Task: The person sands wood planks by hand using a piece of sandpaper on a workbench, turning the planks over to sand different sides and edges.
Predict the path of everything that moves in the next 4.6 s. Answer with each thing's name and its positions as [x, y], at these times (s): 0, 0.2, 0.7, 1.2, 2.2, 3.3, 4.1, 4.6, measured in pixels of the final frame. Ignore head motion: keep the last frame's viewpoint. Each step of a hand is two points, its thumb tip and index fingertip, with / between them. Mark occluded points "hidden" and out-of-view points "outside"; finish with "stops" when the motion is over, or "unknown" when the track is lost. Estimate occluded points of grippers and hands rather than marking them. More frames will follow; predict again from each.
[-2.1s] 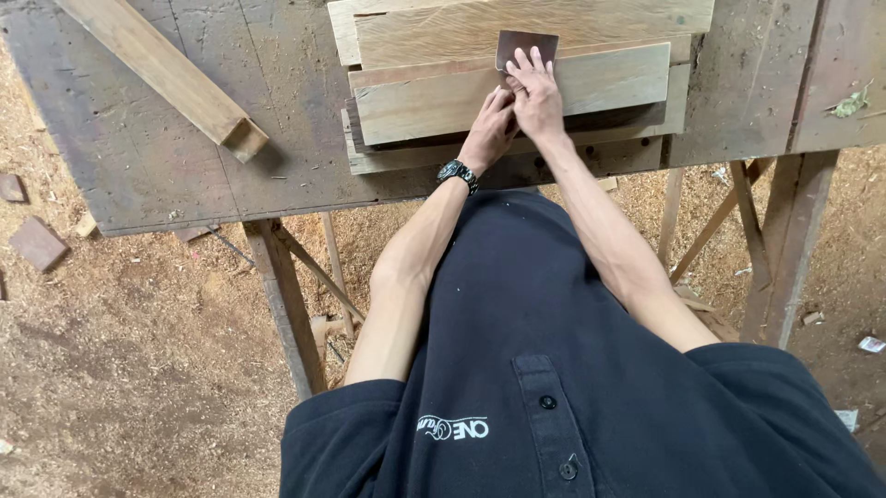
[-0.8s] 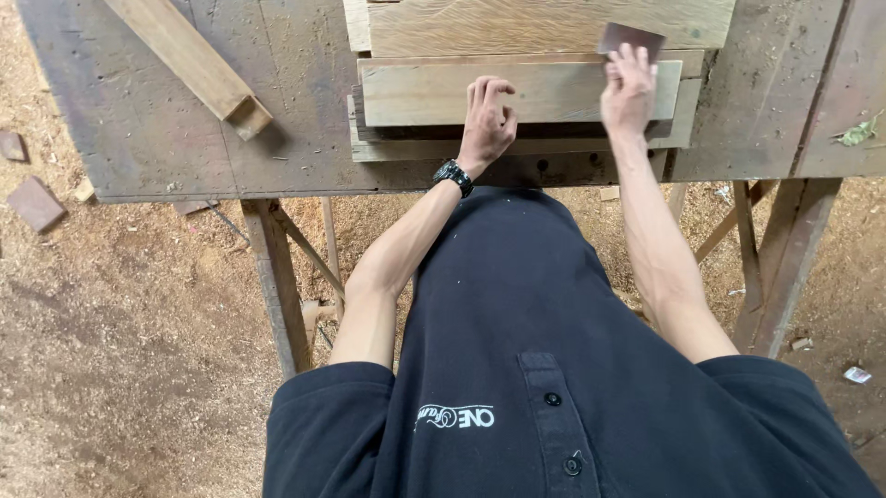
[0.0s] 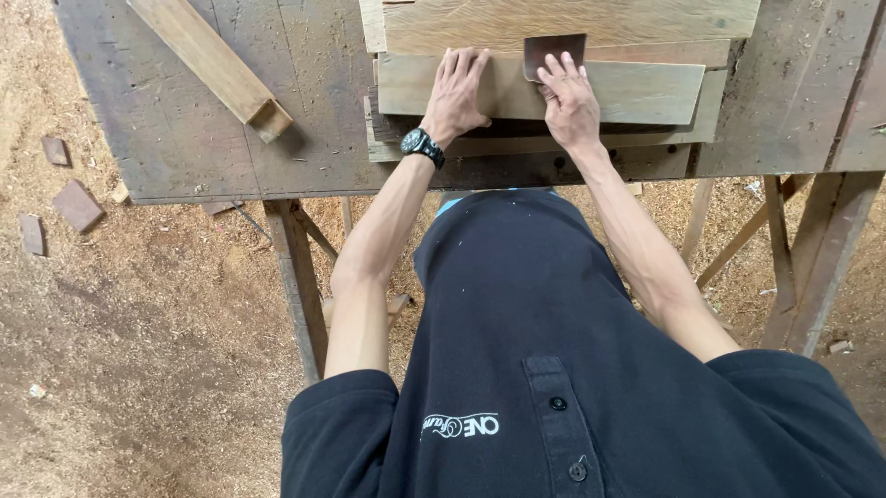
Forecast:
dark brown sandpaper piece: [555, 57] [598, 52] [532, 65] [551, 64] [452, 67] [389, 87] [448, 61] [428, 49]
left hand: [487, 123]/[484, 48] [487, 136]/[484, 62] [518, 122]/[546, 66] [552, 95]/[565, 68] [461, 96]/[469, 69] [400, 112]/[409, 88] [450, 86]/[466, 64] [433, 78]/[448, 55]
right hand: [548, 85]/[542, 72] [577, 79]/[575, 65] [531, 107]/[528, 82] [615, 96]/[640, 62] [612, 92]/[633, 57] [609, 98]/[633, 61] [611, 95]/[633, 58] [604, 88]/[627, 51]

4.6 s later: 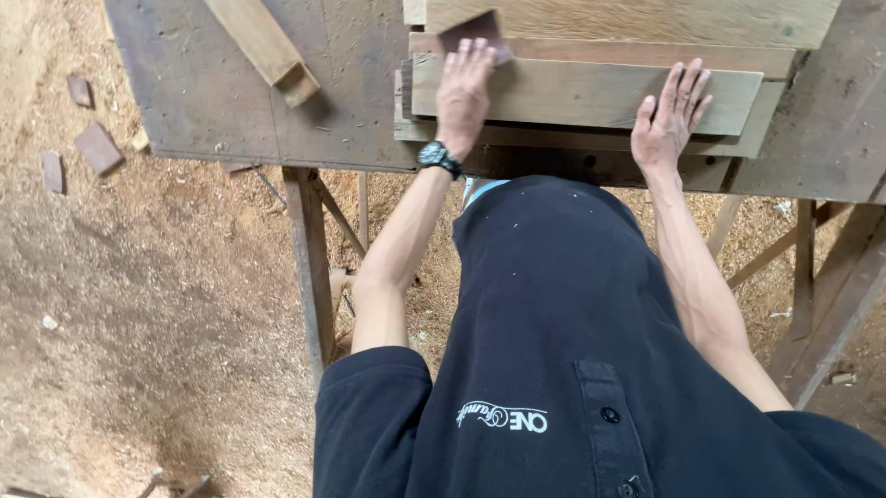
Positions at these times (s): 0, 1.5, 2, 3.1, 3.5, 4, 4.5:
dark brown sandpaper piece: [473, 40] [429, 52] [429, 44] [429, 69] [442, 76] [432, 72] [420, 66]
left hand: [475, 71]/[493, 48] [433, 82]/[448, 54] [437, 69]/[444, 41] [437, 94]/[444, 69] [447, 101]/[454, 77] [434, 103]/[445, 76] [430, 92]/[434, 70]
right hand: [652, 99]/[681, 63] [666, 88]/[695, 45] [668, 90]/[699, 48] [647, 80]/[693, 48] stops

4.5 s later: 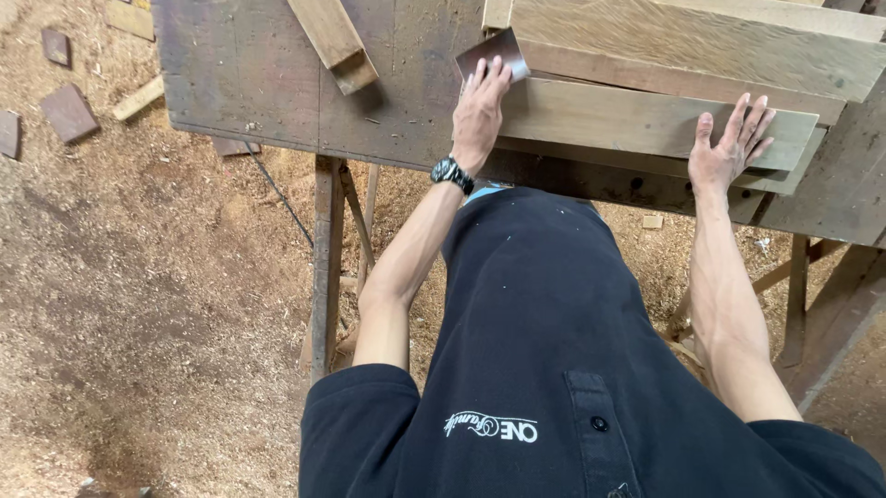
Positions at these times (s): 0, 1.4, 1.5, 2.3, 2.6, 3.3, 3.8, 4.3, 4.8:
dark brown sandpaper piece: [493, 59] [504, 59] [514, 73] [516, 57] [496, 61] [525, 60] [510, 62] [508, 65] [511, 70]
pale grey-tan wooden plank: [640, 120] [644, 121] [647, 121] [636, 117] [620, 116] [618, 109] [624, 121] [631, 123] [636, 123]
left hand: [498, 88]/[506, 66] [517, 85]/[520, 67] [522, 98]/[528, 78] [520, 80]/[532, 60] [514, 78]/[518, 64] [527, 88]/[534, 67] [508, 88]/[521, 69] [498, 94]/[519, 71] [501, 97]/[518, 76]
right hand: [704, 118]/[748, 96] [709, 115]/[753, 93] [709, 113]/[754, 93] [699, 118]/[732, 92] [689, 115]/[712, 86] [691, 115]/[711, 86] [696, 123]/[713, 96] [706, 130]/[721, 99] [709, 129]/[724, 98]

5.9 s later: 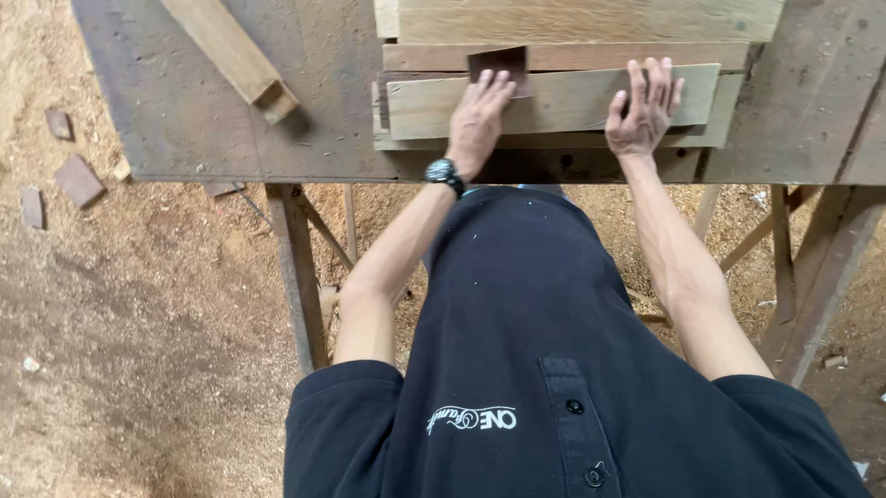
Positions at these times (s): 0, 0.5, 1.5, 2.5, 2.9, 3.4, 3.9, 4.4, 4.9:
dark brown sandpaper piece: [498, 73] [513, 71] [564, 72] [572, 45] [519, 49] [473, 54] [482, 53] [478, 53] [511, 60]
left hand: [486, 100]/[502, 80] [499, 101]/[519, 80] [542, 101]/[562, 78] [560, 82]/[573, 57] [517, 84]/[528, 52] [484, 87]/[494, 59] [485, 83]/[498, 59] [484, 80]/[491, 64] [516, 90]/[525, 68]

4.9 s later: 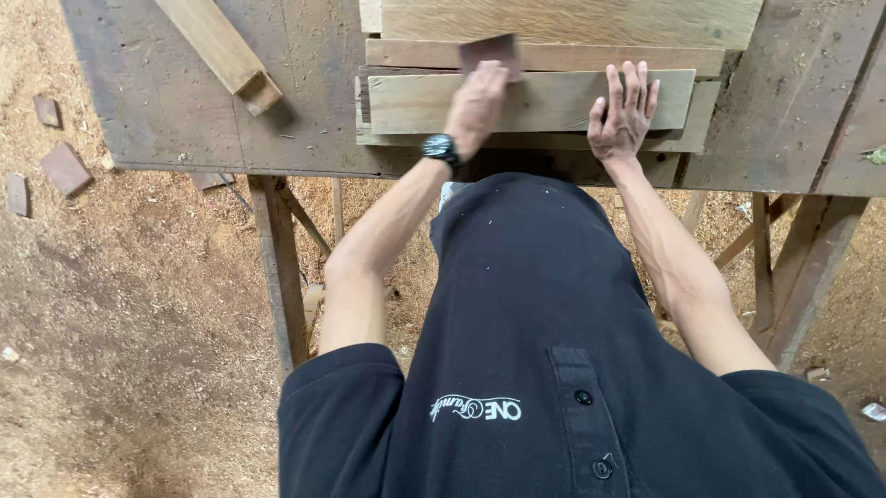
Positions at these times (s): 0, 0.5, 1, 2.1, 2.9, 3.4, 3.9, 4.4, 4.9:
dark brown sandpaper piece: [490, 59] [533, 56] [544, 66] [599, 61] [550, 61] [412, 81] [419, 55] [417, 51] [415, 58]
pale grey-tan wooden plank: [532, 102] [515, 98] [500, 99] [491, 95] [539, 88] [553, 76] [555, 76] [561, 72] [567, 68]
left hand: [495, 90]/[504, 69] [524, 89]/[541, 68] [527, 98]/[544, 75] [578, 92]/[600, 69] [542, 95]/[554, 74] [430, 103]/[419, 89] [429, 77]/[408, 48] [427, 83]/[411, 49] [425, 83]/[415, 50]
right hand: [602, 100]/[612, 66] [599, 95]/[620, 57] [575, 113]/[561, 66] [619, 122]/[639, 80] [580, 115]/[579, 68] [514, 70]/[522, 28] [464, 119]/[474, 48] [464, 114]/[473, 46] [472, 104]/[477, 43]

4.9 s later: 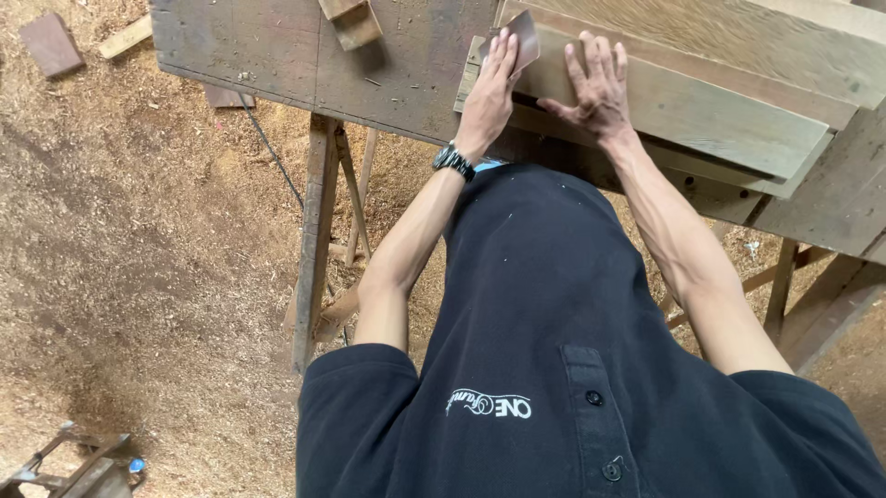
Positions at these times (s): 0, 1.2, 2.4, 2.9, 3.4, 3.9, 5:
dark brown sandpaper piece: [509, 43] outside [535, 15] [534, 19] [538, 26] [537, 22] [522, 44]
pale grey-tan wooden plank: [659, 100] [672, 90] [676, 98] [676, 96] [682, 108] [683, 102] [674, 106]
left hand: [510, 71]/[513, 34] [525, 22]/outside [523, 46]/[530, 9] [520, 47]/[529, 9] [526, 52]/[533, 17] [526, 50]/[534, 15] [515, 71]/[520, 34]
right hand: [548, 106]/[576, 46] [555, 86]/[585, 29] [557, 90]/[588, 31] [555, 90]/[588, 33] [557, 95]/[590, 38] [557, 94]/[591, 35] [551, 93]/[585, 33]

